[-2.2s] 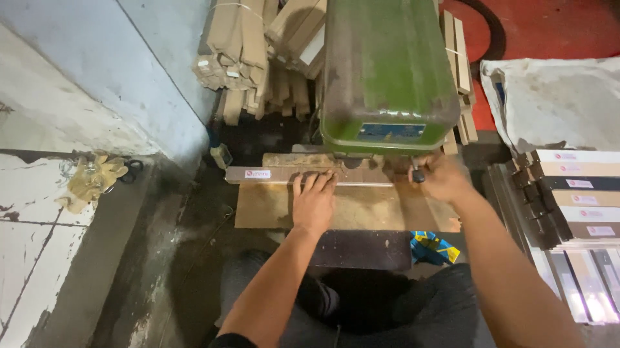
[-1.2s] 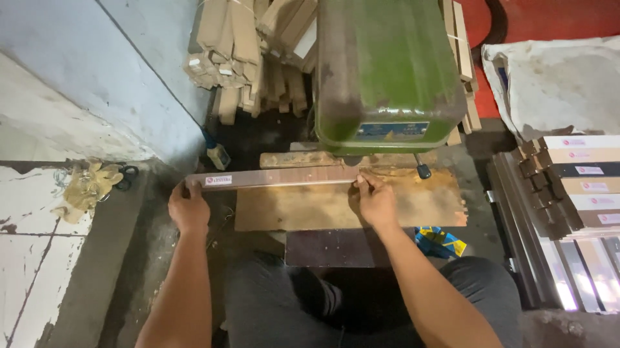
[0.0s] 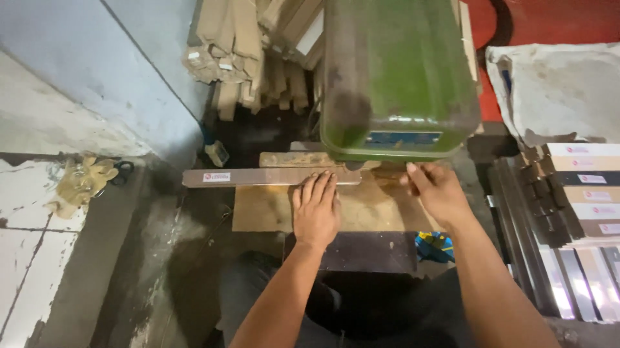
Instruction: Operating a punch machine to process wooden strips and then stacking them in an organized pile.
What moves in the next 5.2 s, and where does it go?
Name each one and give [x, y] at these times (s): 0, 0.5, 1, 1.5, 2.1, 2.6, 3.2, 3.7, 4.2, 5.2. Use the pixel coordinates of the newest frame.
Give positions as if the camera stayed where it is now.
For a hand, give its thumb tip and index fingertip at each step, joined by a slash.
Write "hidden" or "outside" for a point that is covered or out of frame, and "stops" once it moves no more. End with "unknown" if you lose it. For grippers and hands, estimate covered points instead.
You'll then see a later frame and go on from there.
bunch of brown labeled wooden strips: [272, 177] [272, 176] [271, 178] [272, 176] [271, 177] [274, 178] [272, 178] [274, 176] [356, 193] [393, 178]
machine lever with black knob: [418, 169] [426, 167] [435, 165] [448, 162] [452, 158] [424, 181] [421, 173] [426, 177] stops
left hand: [336, 196]/[334, 177] [332, 195]/[334, 175] [334, 200]/[335, 176] [335, 199]/[341, 177] [335, 198]/[339, 176] [337, 201]/[339, 175] [335, 195]/[339, 177] [198, 178]/[186, 178] [282, 204]/[264, 179] [333, 184]/[329, 169]
right hand: [410, 169]/[405, 187] [430, 92]/[412, 100] [471, 138]/[467, 114] [459, 175]/[449, 160] [452, 162]/[453, 153] [460, 80]/[461, 72] [431, 163]/[429, 172] [362, 185]/[361, 182] [451, 188]/[446, 193] [487, 175]/[486, 170]

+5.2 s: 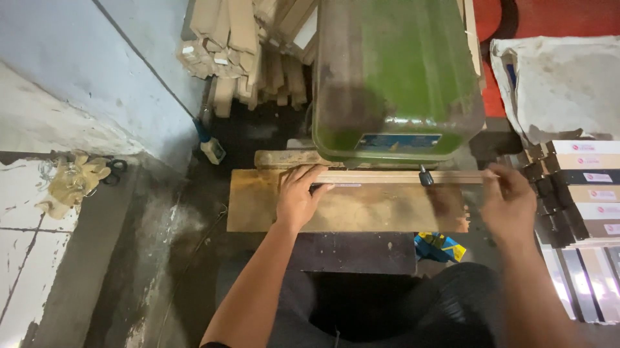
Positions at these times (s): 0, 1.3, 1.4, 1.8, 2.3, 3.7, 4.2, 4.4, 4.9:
bunch of brown labeled wooden strips: [392, 178] [399, 176] [399, 174] [401, 172] [402, 172] [321, 191] [290, 177] stops
left hand: [330, 184]/[326, 168] [329, 183]/[322, 164] [328, 182]/[322, 166] [328, 180]/[322, 165] [326, 179]/[324, 167] [240, 197]/[238, 192] [336, 196]/[330, 170] [341, 188]/[333, 170] [340, 181]/[332, 170]
right hand: [490, 175]/[489, 169] [411, 193]/[412, 193] [405, 194]/[403, 176] [413, 191]/[411, 184] [416, 167]/[426, 193] [399, 206]/[402, 189] [362, 188]/[378, 173] [362, 188]/[378, 170] [400, 183]/[399, 183]

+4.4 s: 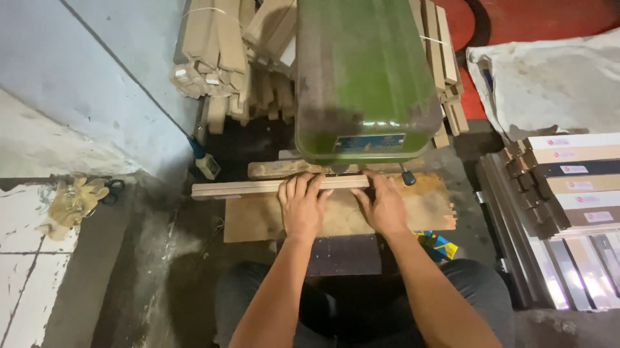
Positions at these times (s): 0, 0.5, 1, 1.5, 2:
right hand: [351, 193]/[365, 175] [385, 185]/[384, 186] [392, 163]/[393, 175] [405, 168]/[408, 190] [406, 176]/[397, 177]

